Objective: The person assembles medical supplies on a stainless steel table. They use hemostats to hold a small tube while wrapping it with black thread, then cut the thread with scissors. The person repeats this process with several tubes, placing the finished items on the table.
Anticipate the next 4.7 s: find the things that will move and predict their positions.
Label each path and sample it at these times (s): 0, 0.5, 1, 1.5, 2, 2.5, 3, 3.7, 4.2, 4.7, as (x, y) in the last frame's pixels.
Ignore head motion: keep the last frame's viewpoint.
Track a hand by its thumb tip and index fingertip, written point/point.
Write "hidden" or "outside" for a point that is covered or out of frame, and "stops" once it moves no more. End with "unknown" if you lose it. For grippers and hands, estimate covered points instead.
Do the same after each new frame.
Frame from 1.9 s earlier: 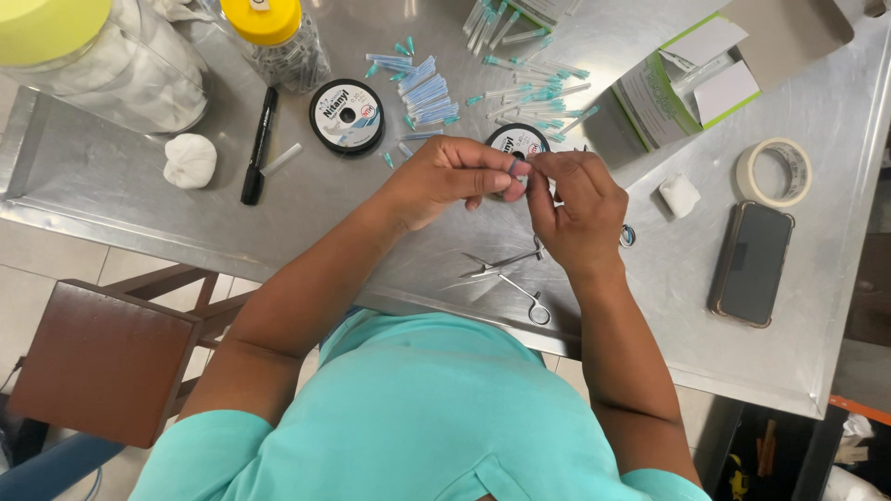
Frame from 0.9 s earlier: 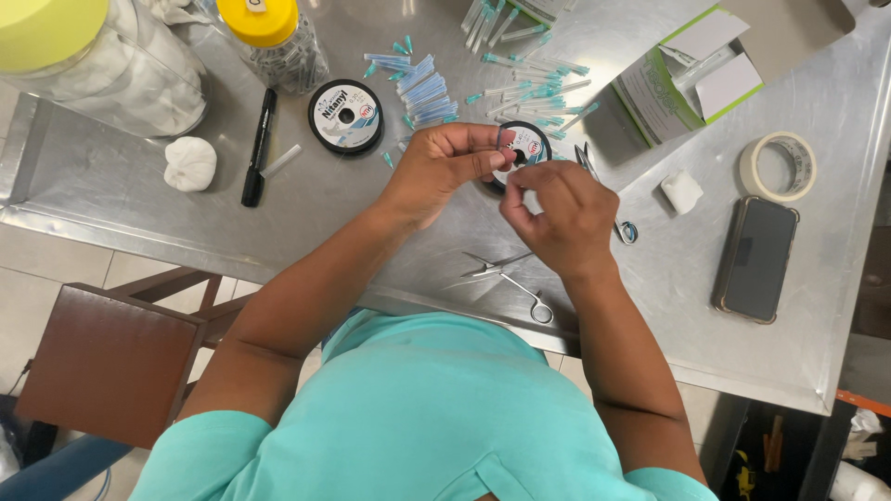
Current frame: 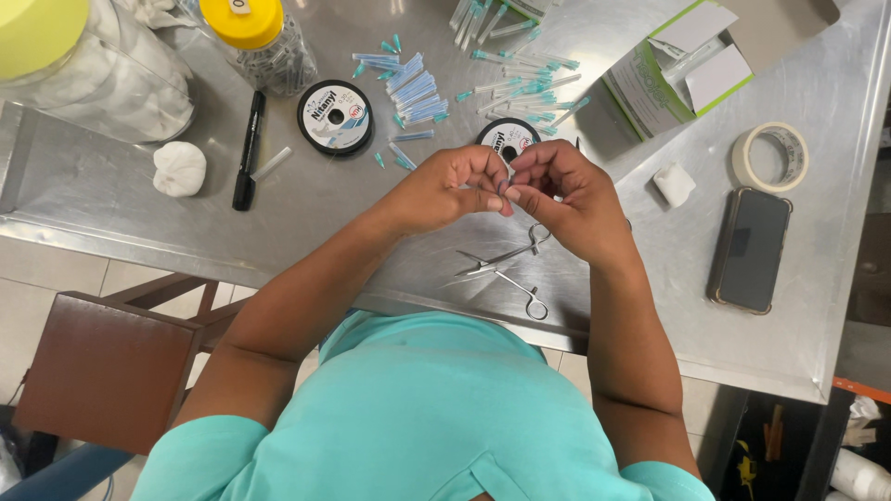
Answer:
needle with blue thread: (504, 184) (508, 194) (498, 189) (501, 190) (498, 188) (498, 185) (498, 185) (497, 201) (486, 204) (490, 196)
left hand: (506, 204)/(509, 189) (509, 199)/(500, 183) (495, 201)/(496, 178) (499, 200)/(497, 180) (497, 198)/(492, 178) (495, 195)/(492, 176) (496, 195)/(493, 177) (497, 211)/(495, 187) (479, 218)/(482, 192) (472, 201)/(481, 176)
right hand: (504, 191)/(514, 162) (708, 202)/(778, 187) (724, 243)/(790, 249) (752, 294)/(769, 304) (728, 280)/(752, 288) (772, 284)/(777, 289) (772, 282)/(764, 287) (581, 200)/(585, 172) (490, 222)/(492, 208) (500, 211)/(499, 201)

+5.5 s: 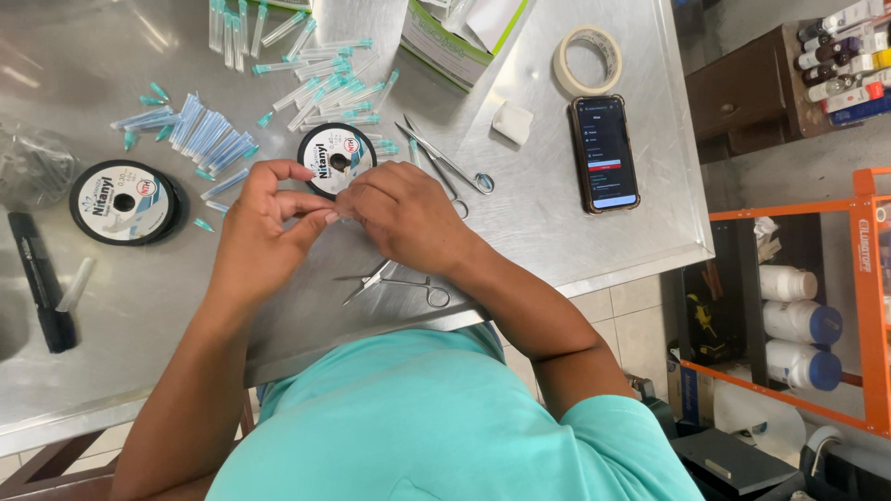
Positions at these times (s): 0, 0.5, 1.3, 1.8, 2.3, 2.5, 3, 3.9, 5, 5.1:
black Nitanyl thread spool: (337, 160) (337, 160) (337, 160) (337, 160) (337, 160) (337, 160) (337, 160) (327, 154) (415, 223) (415, 223)
needle with blue thread: (338, 212) (341, 210) (339, 207) (338, 213) (328, 217) (323, 231) (383, 164) (462, 111) stops
left hand: (329, 217)/(311, 177) (344, 221)/(332, 197) (331, 210)/(330, 216) (335, 213)/(333, 211) (324, 224)/(324, 220) (322, 242)/(319, 243) (191, 157)/(203, 164) (383, 183)/(372, 194) (354, 196)/(324, 143) (240, 150)/(208, 116)
right hand: (342, 208)/(343, 204) (355, 201)/(353, 201) (347, 199)/(354, 201) (342, 229)/(315, 174) (336, 223)/(323, 211) (334, 236)/(327, 230) (392, 168)/(395, 169) (470, 111)/(475, 120) (476, 112)/(477, 118) (469, 115)/(471, 122)

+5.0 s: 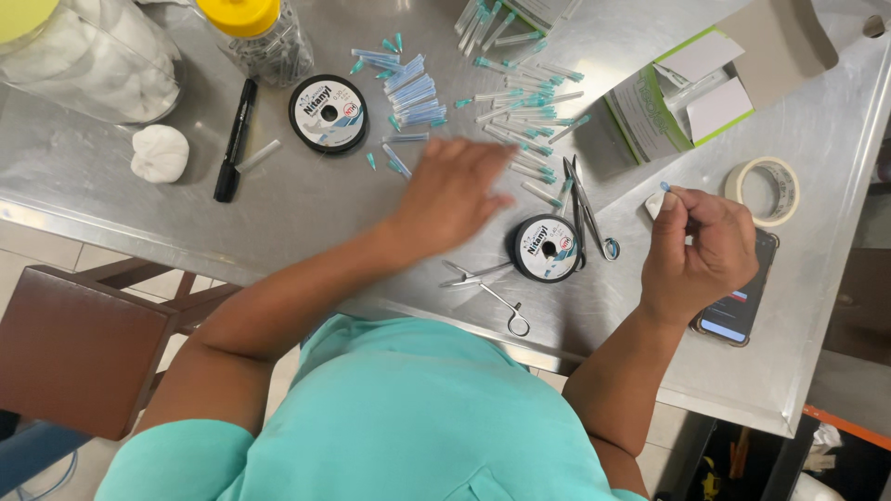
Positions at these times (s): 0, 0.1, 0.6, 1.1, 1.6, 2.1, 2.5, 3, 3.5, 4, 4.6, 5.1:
clear plastic needle cap: (259, 156) (259, 156) (259, 156) (284, 152) (517, 212) (500, 194) (494, 197) (503, 197) (500, 203) (500, 199) (490, 199) (507, 210)
needle with blue thread: (665, 186) (660, 186) (556, 194) (523, 199) (566, 192) (524, 200) (516, 204) stops
left hand: (513, 202)/(516, 148) (454, 121)/(449, 83) (176, 62)/(190, 78) (276, 160)/(273, 157) (525, 210)/(526, 199) (503, 190)/(520, 177) (509, 208)/(511, 197) (501, 196)/(517, 198) (501, 200)/(524, 190) (503, 199)/(520, 179) (510, 205)/(513, 205) (507, 210)/(508, 215)
right hand: (678, 191)/(673, 196) (671, 190)/(667, 196) (570, 197)/(570, 203) (533, 197)/(535, 202) (576, 197)/(574, 198) (528, 203)/(534, 203) (523, 204)/(523, 208) (531, 205)/(530, 206) (526, 208)/(526, 212) stops

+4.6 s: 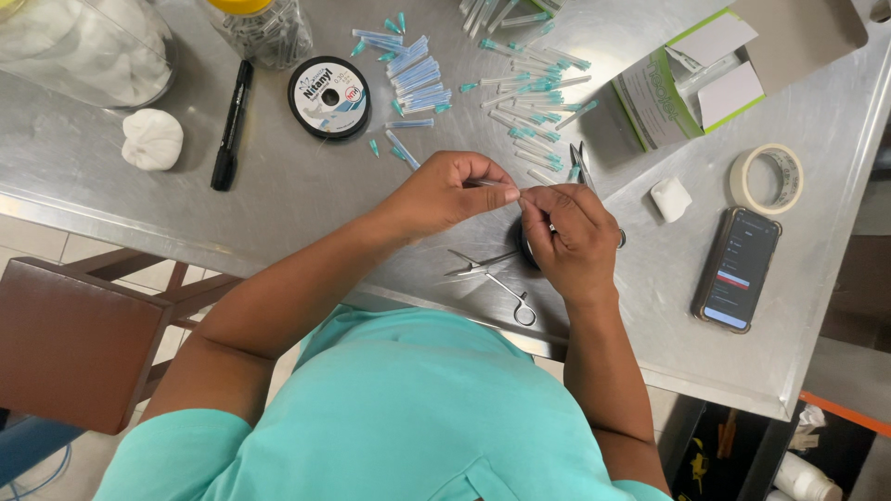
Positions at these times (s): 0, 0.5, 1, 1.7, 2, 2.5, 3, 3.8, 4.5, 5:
clear plastic needle cap: (494, 185) (512, 196) (511, 195) (503, 192) (504, 192) (507, 197) (517, 187) (511, 199) (523, 187) (516, 183)
left hand: (516, 191)/(518, 191) (512, 196)/(513, 201) (508, 194)/(524, 188) (505, 192)/(513, 189) (506, 194)/(512, 188) (509, 195)/(515, 195) (504, 176)/(522, 174) (509, 199)/(513, 196) (509, 195)/(526, 180) (510, 192)/(525, 170)
right hand: (526, 193)/(527, 198) (531, 196)/(531, 198) (537, 198)/(534, 203) (527, 196)/(524, 197) (526, 196)/(527, 197) (515, 205)/(524, 186) (527, 198)/(535, 179) (524, 202)/(526, 197) (535, 186)/(548, 181) (531, 181)/(541, 181)

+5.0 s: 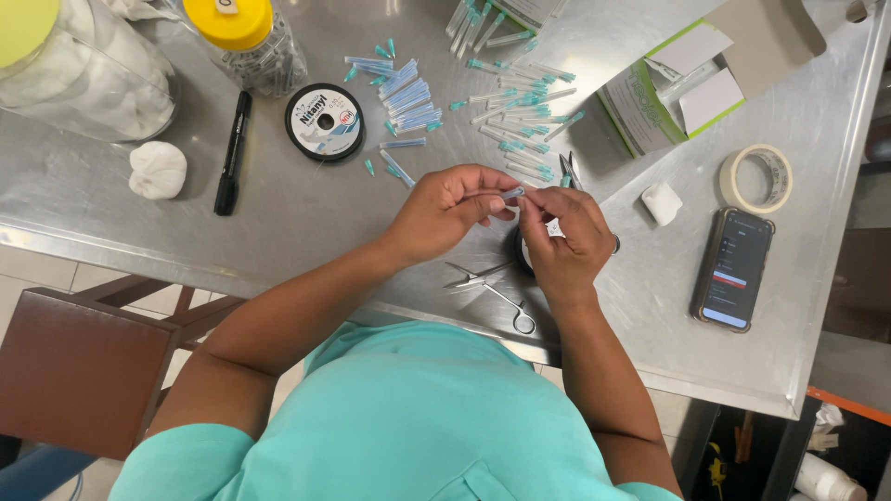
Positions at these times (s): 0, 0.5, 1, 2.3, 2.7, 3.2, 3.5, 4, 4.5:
clear plastic needle cap: (508, 195) (508, 203) (427, 122) hidden hidden hidden hidden hidden hidden
needle with blue thread: (515, 193) (513, 203) (433, 120) hidden hidden hidden hidden hidden hidden
clear plastic needle cap: hidden hidden hidden (514, 170) (511, 166) (517, 181) (438, 184) (453, 186) hidden
needle with teal hub: hidden hidden hidden hidden (533, 172) (538, 184) (541, 192) hidden hidden
left hand: (502, 203)/(516, 182) (504, 209)/(511, 194) (421, 130)/(423, 124) (510, 170)/(507, 174) (496, 157)/(500, 165) (512, 184)/(509, 191) (435, 178)/(434, 179) (441, 180)/(446, 180) (503, 194)/(508, 161)
right hand: (522, 192)/(531, 192) (521, 199)/(525, 194) (524, 190)/(525, 183) (525, 173)/(522, 170) (541, 164)/(538, 162) (525, 174)/(527, 187) (550, 192)/(552, 202) (500, 196)/(506, 188) (530, 271)/(554, 191)

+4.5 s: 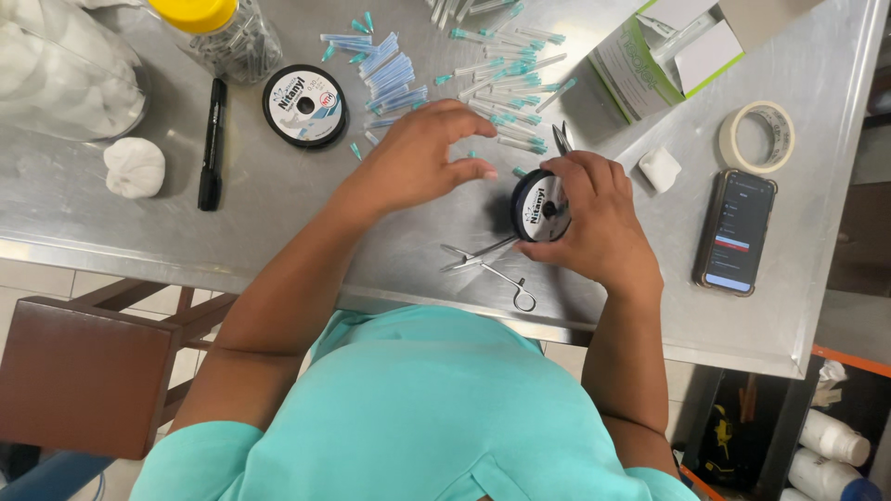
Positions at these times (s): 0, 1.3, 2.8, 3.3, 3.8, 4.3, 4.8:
black Nitanyl thread spool: (544, 207) (550, 127) (545, 324) (571, 284) (562, 250) (568, 277) (557, 214)
right hand: (526, 248)/(546, 164) (566, 130)/(571, 116) (527, 304)/(501, 294) (555, 241)/(536, 251) (555, 208)/(539, 218) (561, 237)/(553, 240) (601, 199)/(599, 187)

